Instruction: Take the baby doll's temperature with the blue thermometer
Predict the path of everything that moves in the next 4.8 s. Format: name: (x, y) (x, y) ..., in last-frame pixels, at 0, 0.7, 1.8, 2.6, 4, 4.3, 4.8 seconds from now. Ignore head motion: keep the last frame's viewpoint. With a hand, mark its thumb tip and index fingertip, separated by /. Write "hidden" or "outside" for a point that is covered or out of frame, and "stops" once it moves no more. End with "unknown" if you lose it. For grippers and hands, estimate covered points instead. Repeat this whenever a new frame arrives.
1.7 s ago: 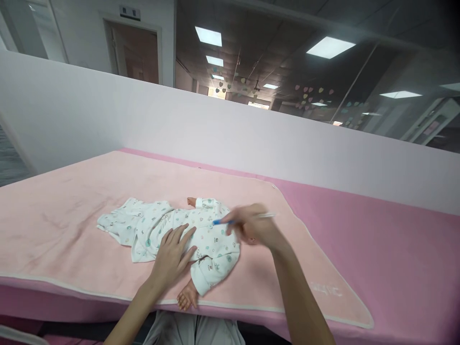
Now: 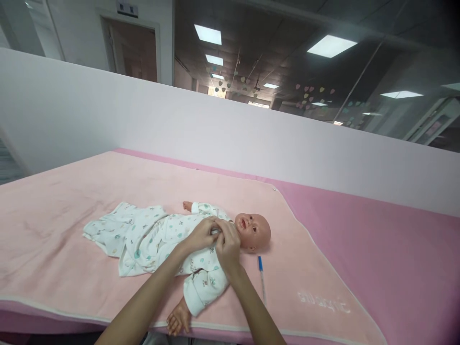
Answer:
left hand: (221, 234)/(225, 237) (221, 228)/(227, 229) (220, 227)/(228, 224) (222, 229)/(228, 223) (223, 226)/(224, 224) (220, 221)/(222, 223) (207, 238)/(210, 240)
right hand: (227, 233)/(216, 222) (227, 235)/(222, 224) (226, 233)/(225, 222) (226, 233)/(224, 224) (227, 233)/(224, 224) (229, 237)/(225, 228) (227, 239)/(220, 232)

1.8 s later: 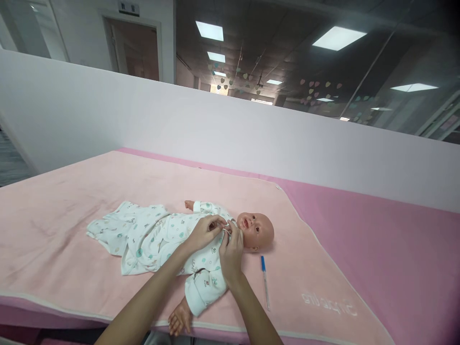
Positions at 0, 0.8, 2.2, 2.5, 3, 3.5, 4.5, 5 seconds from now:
left hand: (221, 227)/(229, 224) (223, 228)/(229, 222) (224, 225)/(225, 223) (222, 220)/(224, 222) (208, 238)/(211, 239) (208, 239)/(212, 235) (194, 240)/(196, 239) (184, 244)/(187, 244)
right hand: (228, 232)/(227, 221) (228, 232)/(225, 223) (228, 232)/(225, 223) (230, 236)/(226, 227) (228, 238)/(221, 231) (221, 237)/(215, 235) stops

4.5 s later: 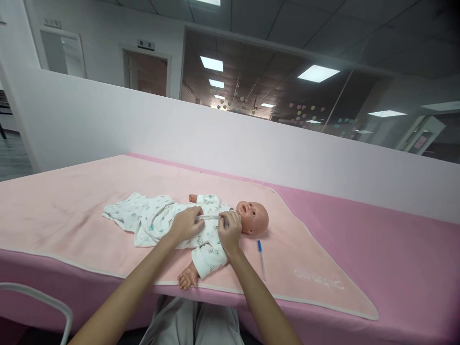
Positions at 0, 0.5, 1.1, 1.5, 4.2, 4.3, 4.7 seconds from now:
left hand: (200, 220)/(201, 219) (191, 221)/(193, 222) (194, 222)/(197, 221) (190, 220)/(195, 219) (222, 203)/(222, 209) (219, 198)/(219, 207) (217, 194)/(217, 205)

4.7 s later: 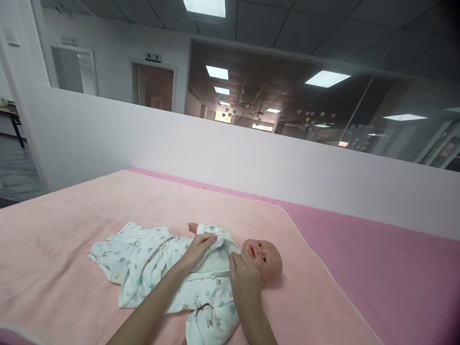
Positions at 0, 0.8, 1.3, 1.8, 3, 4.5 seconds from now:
left hand: (218, 235)/(218, 247) (208, 228)/(216, 220) (211, 239)/(212, 236) (215, 248)/(213, 231) (213, 242)/(214, 232) (213, 242)/(214, 232)
right hand: (240, 262)/(233, 269) (229, 249)/(221, 246) (229, 251)/(221, 252) (233, 268)/(227, 255) (265, 235)/(260, 243) (266, 247)/(258, 246)

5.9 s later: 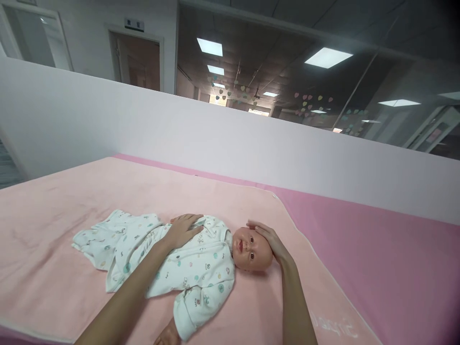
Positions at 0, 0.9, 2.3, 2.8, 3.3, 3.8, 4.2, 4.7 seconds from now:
blue-capped thermometer: hidden hidden hidden hidden (216, 232) (239, 252) (288, 262) (258, 338)
left hand: (202, 226)/(204, 217) (203, 226)/(204, 217) (219, 246)/(223, 238) (207, 219)/(211, 221) (211, 224)/(215, 223) (216, 243)/(220, 244) (206, 252)/(210, 227) (197, 254)/(203, 243)
right hand: (256, 227)/(251, 219) (255, 226)/(249, 224) (294, 228)/(284, 226) (213, 233)/(209, 237) (235, 239)/(227, 242) (245, 253)/(243, 257) (250, 259)/(239, 268) (251, 261)/(241, 249)

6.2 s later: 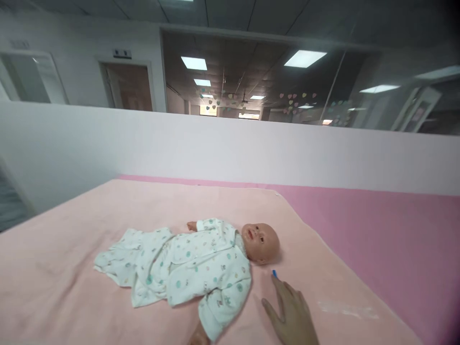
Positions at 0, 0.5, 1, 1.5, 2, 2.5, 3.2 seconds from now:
right hand: (266, 297)/(268, 275) (263, 302)/(266, 273) (269, 292)/(271, 269) (231, 245)/(227, 239) (238, 251)/(232, 250) (235, 250)/(230, 250) (232, 246)/(228, 244)

